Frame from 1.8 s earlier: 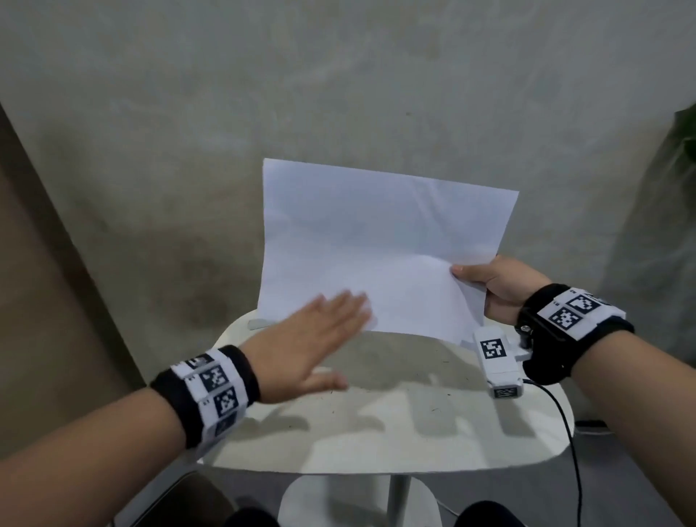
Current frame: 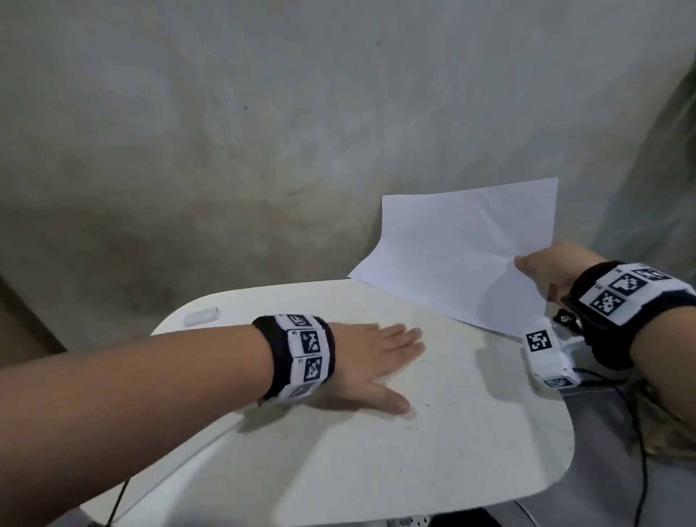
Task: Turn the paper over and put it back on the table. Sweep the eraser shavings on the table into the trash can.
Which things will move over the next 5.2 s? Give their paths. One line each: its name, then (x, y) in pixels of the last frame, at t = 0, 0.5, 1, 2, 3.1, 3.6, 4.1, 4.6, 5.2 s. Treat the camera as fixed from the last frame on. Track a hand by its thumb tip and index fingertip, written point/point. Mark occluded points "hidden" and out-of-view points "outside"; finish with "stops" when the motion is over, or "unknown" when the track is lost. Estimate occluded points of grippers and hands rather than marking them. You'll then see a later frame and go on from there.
white sheet of paper: (465, 252) (456, 254) (418, 284) (426, 261) (308, 354) (322, 349) (337, 325) (333, 316) (333, 316)
dark eraser shavings: (419, 407) (413, 411) (406, 415) (417, 416) (323, 445) (323, 445) (323, 445) (323, 445) (305, 429)
left hand: (408, 406)/(420, 341) (420, 464)/(452, 393) (336, 425)/(337, 353) (370, 440)/(382, 364) (210, 459)/(174, 395) (254, 435)/(250, 373) (283, 387)/(272, 359) (279, 384)/(277, 350) (282, 368)/(281, 340)
right hand: (515, 265)/(519, 267) (510, 264)/(519, 271) (485, 291)/(490, 279) (489, 278)/(506, 287) (479, 449)/(522, 384) (454, 469)/(453, 385) (391, 524)/(402, 413) (386, 413)/(400, 346) (306, 422)/(323, 351)

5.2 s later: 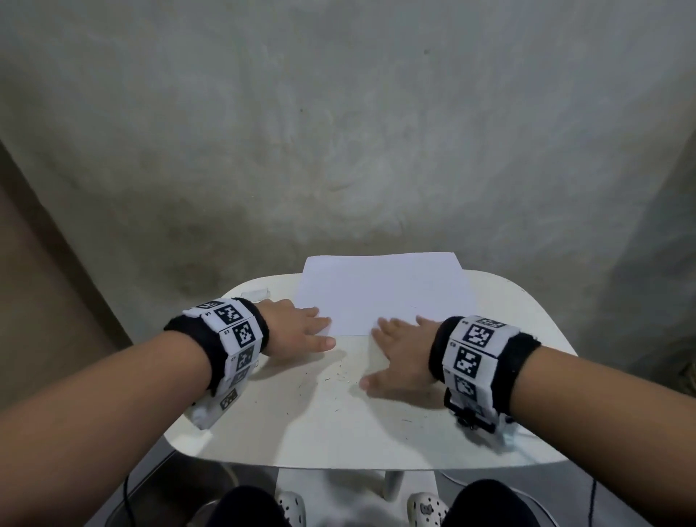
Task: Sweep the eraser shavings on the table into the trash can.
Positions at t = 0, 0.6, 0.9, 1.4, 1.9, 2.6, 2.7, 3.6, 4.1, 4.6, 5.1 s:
dark eraser shavings: (357, 389) (348, 388) (348, 388) (351, 386) (344, 383) (338, 383) (349, 390) stops
left hand: (331, 340)/(327, 319) (317, 337)/(327, 317) (316, 338)/(328, 316) (319, 339)/(330, 315) (317, 339)/(328, 316) (317, 340)/(330, 316) (316, 339)/(329, 316) (322, 346)/(338, 318) (330, 357)/(347, 326) (325, 353)/(335, 318) (325, 354)/(333, 320)
right hand: (355, 385)/(367, 329) (395, 346)/(411, 300) (381, 349)/(392, 307) (429, 421)/(418, 370) (386, 337)/(401, 296) (348, 354)/(349, 331) (365, 315)/(379, 291) (495, 384)/(514, 350) (427, 391)/(454, 346) (457, 347)/(486, 317) (438, 321)/(460, 288)

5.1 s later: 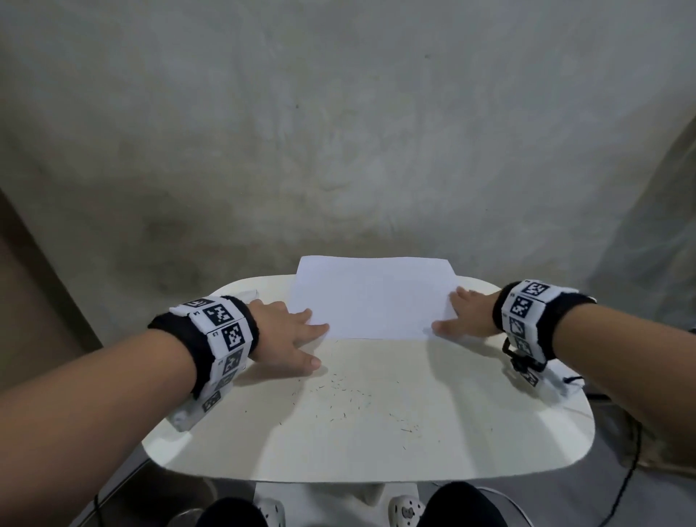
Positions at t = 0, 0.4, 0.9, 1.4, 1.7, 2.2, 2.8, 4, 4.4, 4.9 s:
dark eraser shavings: (350, 400) (350, 400) (344, 404) (355, 401) (331, 394) (329, 400) (329, 400) (329, 400) (316, 399) (321, 399)
left hand: (319, 360)/(326, 324) (318, 363)/(328, 326) (319, 366)/(318, 319) (330, 374)/(337, 330) (317, 343)/(321, 323) (311, 341)/(311, 335) (312, 337)/(312, 322) (279, 333)/(283, 294) (320, 449)/(300, 377) (320, 487)/(302, 392)
right hand: (432, 327)/(452, 294) (384, 345)/(394, 303) (323, 390)/(325, 341) (488, 444)/(525, 405) (356, 425)/(387, 357) (379, 423)/(416, 372) (367, 377)/(374, 335) (413, 397)/(421, 342) (317, 432)/(341, 373) (301, 481)/(350, 449)

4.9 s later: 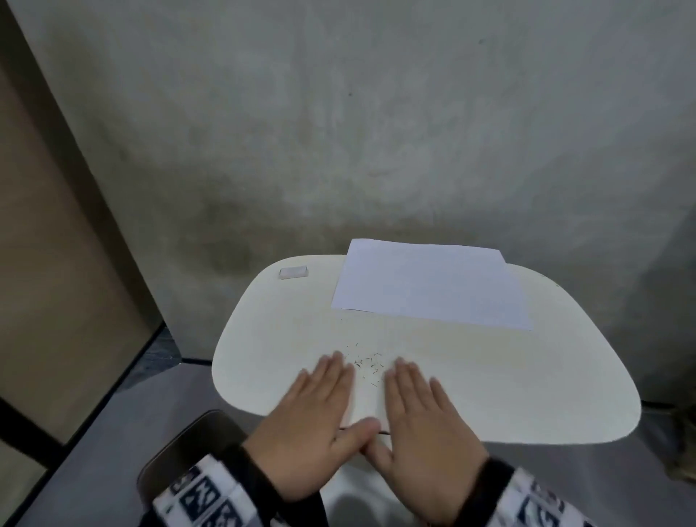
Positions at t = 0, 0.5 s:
dark eraser shavings: (369, 363) (353, 364)
left hand: (376, 425)/(351, 355) (335, 387)/(322, 331)
right hand: (356, 424)/(393, 411) (363, 372)/(357, 345)

